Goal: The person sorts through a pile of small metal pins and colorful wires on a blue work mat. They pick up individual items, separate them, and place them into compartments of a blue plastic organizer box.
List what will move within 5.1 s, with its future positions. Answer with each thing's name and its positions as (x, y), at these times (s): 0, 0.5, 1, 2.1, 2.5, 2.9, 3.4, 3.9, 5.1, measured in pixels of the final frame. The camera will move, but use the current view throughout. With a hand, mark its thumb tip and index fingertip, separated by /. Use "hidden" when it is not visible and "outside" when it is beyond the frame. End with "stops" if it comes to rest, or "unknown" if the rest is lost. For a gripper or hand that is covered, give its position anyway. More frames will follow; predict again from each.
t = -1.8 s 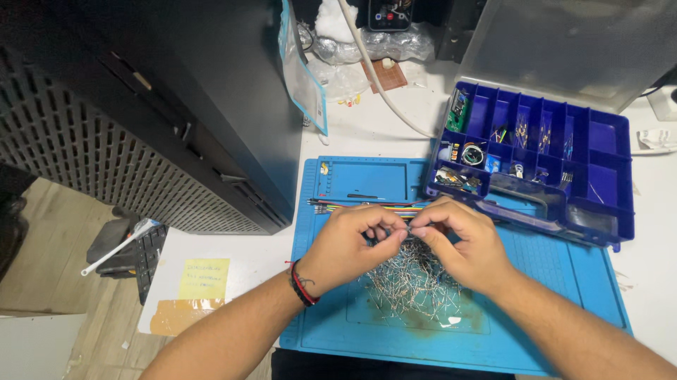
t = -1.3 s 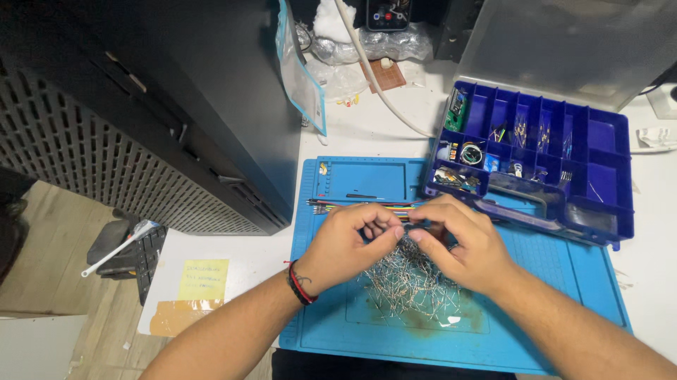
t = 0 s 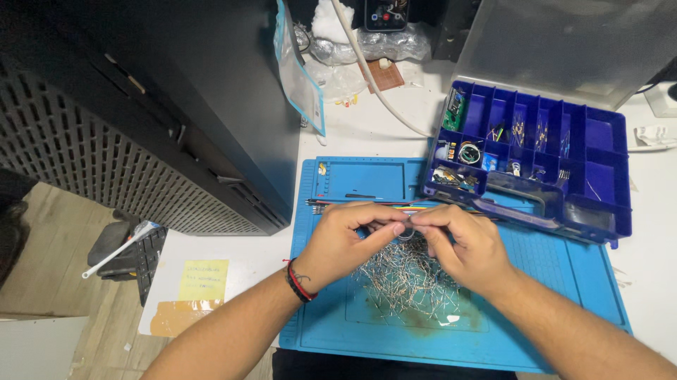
thin gray jumper wire: (406, 230) (404, 227) (406, 227) (405, 219) (404, 224) (416, 206) (468, 152) (467, 155) hidden
left hand: (399, 227)/(408, 218) (394, 223)/(397, 214) (399, 229)/(398, 217) (396, 226)/(397, 211) (394, 227)/(399, 219) (396, 224)/(400, 211) (385, 213)/(394, 211) (383, 213)/(393, 211) (367, 217)/(368, 214)
right hand: (424, 223)/(416, 225) (401, 235)/(403, 213) (405, 232)/(405, 215) (413, 223)/(406, 206) (414, 228)/(408, 216) (429, 203)/(422, 201) (478, 151)/(477, 147) (477, 162)/(469, 144) (451, 186)/(468, 150)

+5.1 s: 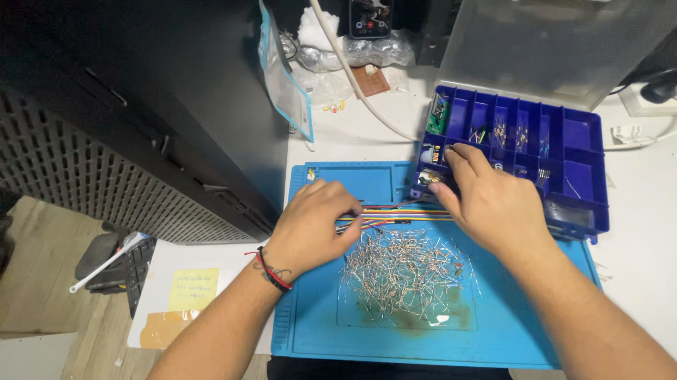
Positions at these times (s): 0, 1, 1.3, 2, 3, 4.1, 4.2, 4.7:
thin blue jumper wire: (379, 207) (400, 218) (402, 227) (388, 226) (394, 227) (396, 237) (396, 234) (395, 229)
left hand: (355, 220)/(357, 217) (387, 237)/(391, 233) (394, 243)/(404, 237) (379, 219)/(379, 216) (384, 228)/(386, 228) (389, 241)/(396, 226) (394, 246)/(402, 227) (388, 232)/(397, 225)
right hand: (437, 187)/(452, 152) (413, 213)/(416, 213) (411, 218)/(410, 216) (400, 237)/(396, 232) (404, 233)/(402, 217) (401, 238)/(405, 232) (402, 234)/(406, 229) (402, 230)/(402, 228)

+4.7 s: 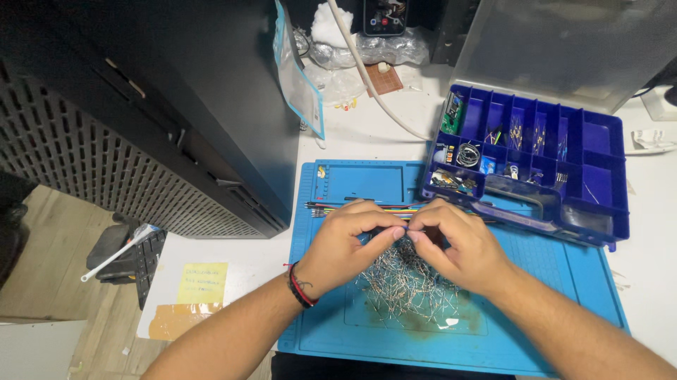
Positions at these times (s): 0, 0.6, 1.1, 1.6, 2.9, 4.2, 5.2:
thin blue jumper wire: (406, 230) (467, 153) (465, 154) (467, 152) hidden hidden hidden
left hand: (399, 233)/(408, 226) (395, 226)/(399, 223) (391, 220)/(397, 217) (387, 218)/(393, 212) (359, 205)/(370, 195) (358, 205)/(360, 208) (354, 201)/(353, 210)
right hand: (412, 231)/(412, 229) (480, 155)/(478, 148) (475, 154)/(472, 146) (462, 175)/(462, 162) (459, 185)/(464, 156) (418, 217)/(411, 203) (416, 223)/(418, 221)

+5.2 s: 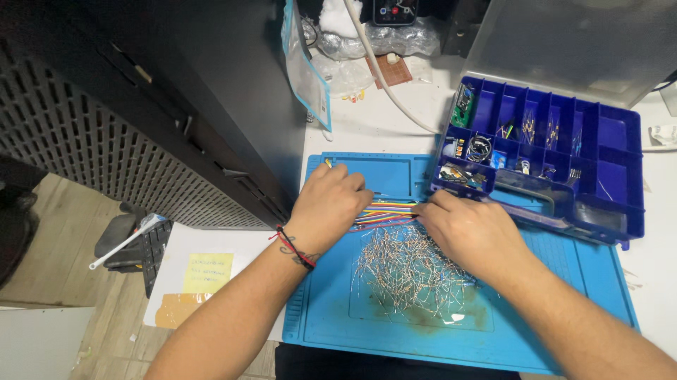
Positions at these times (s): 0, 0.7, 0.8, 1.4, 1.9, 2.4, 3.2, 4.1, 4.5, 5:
small dark electronic component: hidden (392, 201) (392, 201) (392, 201) (393, 200) (412, 215) (454, 173) hidden hidden hidden
purple, white and red ribbon cable: (395, 208) (389, 212) (389, 212) (385, 213) (385, 213) (385, 213) (385, 213) (409, 208) (422, 226) (447, 241)
left hand: (361, 194)/(360, 203) (362, 200)/(365, 207) (365, 199)/(367, 207) (381, 198)/(374, 207) (388, 200)/(381, 203) (410, 219)/(409, 212) (386, 232)/(388, 215) (390, 211)/(384, 202) (406, 229)/(420, 216) (418, 253)/(431, 239)
right hand: (424, 217)/(426, 215) (417, 217)/(416, 213) (417, 209)/(414, 206) (408, 218)/(400, 210) (412, 217)/(398, 206) (417, 221)/(411, 210) (465, 186)/(462, 182) (443, 216)/(442, 209) (430, 244)/(426, 215) (448, 249)/(459, 225)

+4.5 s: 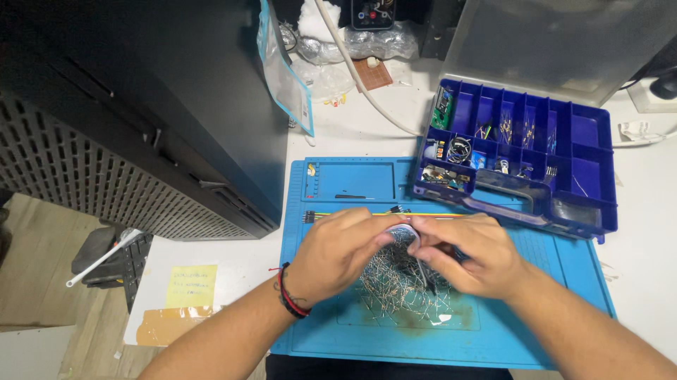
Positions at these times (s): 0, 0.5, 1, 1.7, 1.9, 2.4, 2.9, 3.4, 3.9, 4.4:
purple, white and red ribbon cable: (404, 230) (430, 244) (422, 217) (421, 217) (419, 216) (423, 214) (429, 214) (423, 214) stops
left hand: (388, 235)/(402, 221) (401, 258)/(413, 243) (398, 253)/(405, 218) (404, 264)/(383, 236) (401, 252)/(397, 245) (399, 246)/(409, 248) (400, 243)/(408, 245) (395, 242)/(401, 239) (402, 253)/(401, 257) (402, 256)/(391, 242)
right hand: (413, 248)/(408, 219) (431, 252)/(441, 228) (447, 223)/(447, 200) (435, 228)/(440, 201) (433, 226)/(439, 202) (427, 229)/(441, 195) (417, 230)/(438, 184) (423, 226)/(439, 192) (420, 226)/(435, 194) (425, 222)/(438, 192)

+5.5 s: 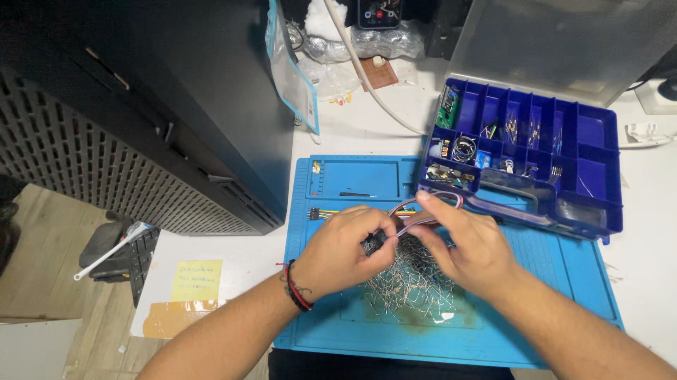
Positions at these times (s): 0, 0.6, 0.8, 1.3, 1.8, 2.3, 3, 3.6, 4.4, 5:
purple, white and red ribbon cable: (423, 209) (420, 209) (419, 209) (414, 213) (408, 204) (406, 202) (403, 206) (407, 208) (422, 224) (400, 200)
left hand: (396, 242)/(391, 240) (392, 239)/(390, 238) (397, 243)/(396, 239) (399, 243)/(395, 243) (392, 235)/(399, 234) (380, 221)/(392, 220) (393, 228)/(398, 225) (397, 234)/(402, 227) (399, 241)/(403, 236) (398, 230)/(392, 232)
right hand: (417, 226)/(419, 195) (417, 228)/(415, 194) (413, 232)/(409, 202) (416, 231)/(405, 211) (405, 231)/(410, 221) (410, 223)/(415, 222) (408, 230)/(406, 221) (404, 242)/(406, 206) (405, 246)/(393, 219) (402, 246)/(410, 188)

